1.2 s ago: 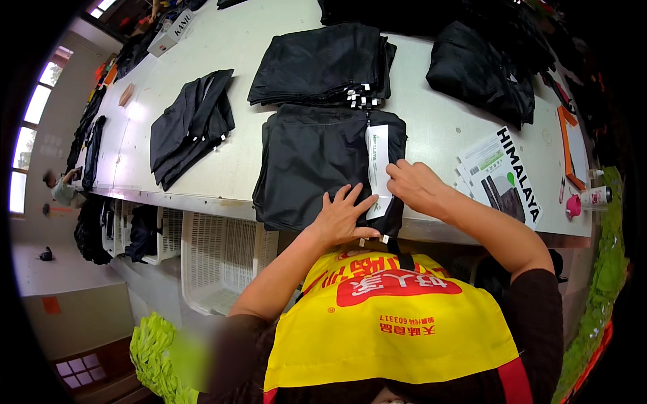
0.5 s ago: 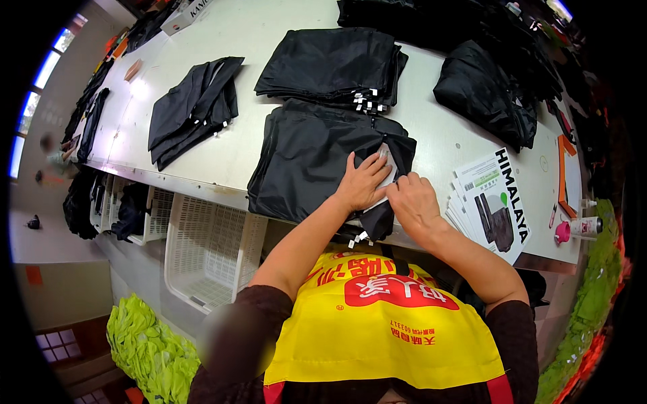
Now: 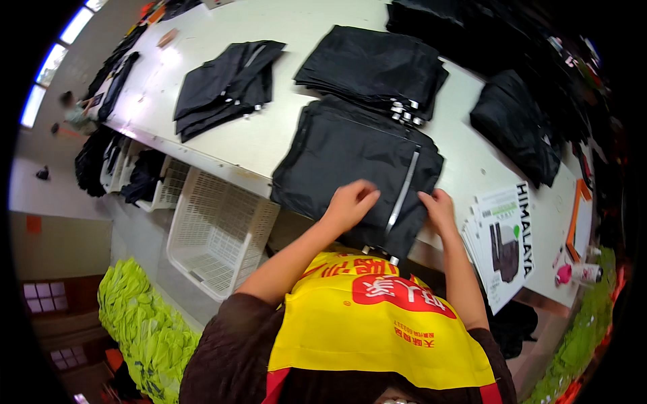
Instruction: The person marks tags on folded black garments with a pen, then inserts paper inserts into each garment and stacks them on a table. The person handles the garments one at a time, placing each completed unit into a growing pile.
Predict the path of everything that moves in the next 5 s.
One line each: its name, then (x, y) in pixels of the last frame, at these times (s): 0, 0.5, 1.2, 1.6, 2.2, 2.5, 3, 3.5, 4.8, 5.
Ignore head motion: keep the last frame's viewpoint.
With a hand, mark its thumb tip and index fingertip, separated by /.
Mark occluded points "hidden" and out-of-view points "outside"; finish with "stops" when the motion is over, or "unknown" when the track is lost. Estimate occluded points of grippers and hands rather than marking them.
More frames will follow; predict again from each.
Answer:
black zippered fabric pouch: (362, 177) (371, 142) (195, 63) (214, 88) (220, 59) (234, 72) (210, 83) (215, 92) stops
white printed paper insert: (403, 189) (353, 163) (209, 57) (233, 79) (231, 59) (252, 70) (226, 78) hidden hidden hidden
white printed paper insert: (504, 243) (504, 243) (504, 243) (504, 243) (504, 243) (504, 243) (504, 243) (510, 238) (525, 185) (457, 192)
black zippered fabric pouch: hidden (310, 141) (310, 141) (310, 141) (310, 141) (310, 141) (310, 141) (310, 141) (373, 176) (366, 173)
left hand: (377, 195)/(372, 193) (324, 203)/(357, 225) (181, 86)/(185, 84) (208, 110)/(202, 120) (198, 68)/(199, 67) (219, 91)/(217, 96) (191, 97)/(197, 96) (334, 155)/(331, 145) (380, 169)/(375, 167) (377, 169)/(373, 166)
right hand: (420, 194)/(426, 196) (391, 132)/(387, 99) (291, 95)/(298, 84) (381, 191)/(381, 187) (389, 188)/(387, 189) (387, 187)/(386, 189) (382, 184)/(381, 188) (480, 254)/(490, 248) (554, 260)/(553, 252) (514, 235)/(510, 230)

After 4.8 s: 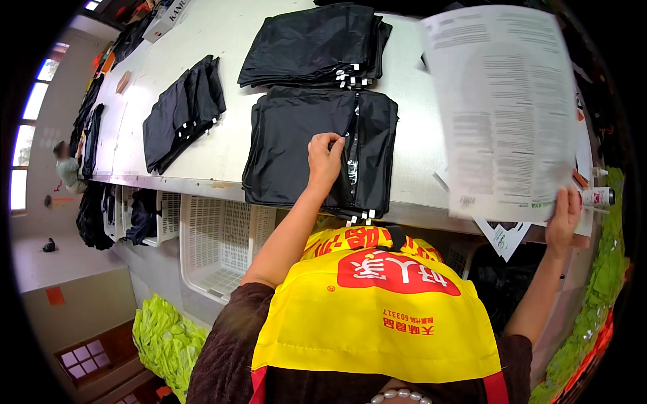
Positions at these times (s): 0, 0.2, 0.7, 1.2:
white printed paper insert: (502, 116) (429, 142) (400, 187) (378, 181)
left hand: (343, 141)/(338, 140) (339, 141)/(335, 140) (350, 152)/(347, 151) (341, 156)/(337, 156)
right hand: (556, 191)/(553, 182) (505, 173)/(500, 169) (443, 150)/(443, 152) (418, 140)/(413, 145)

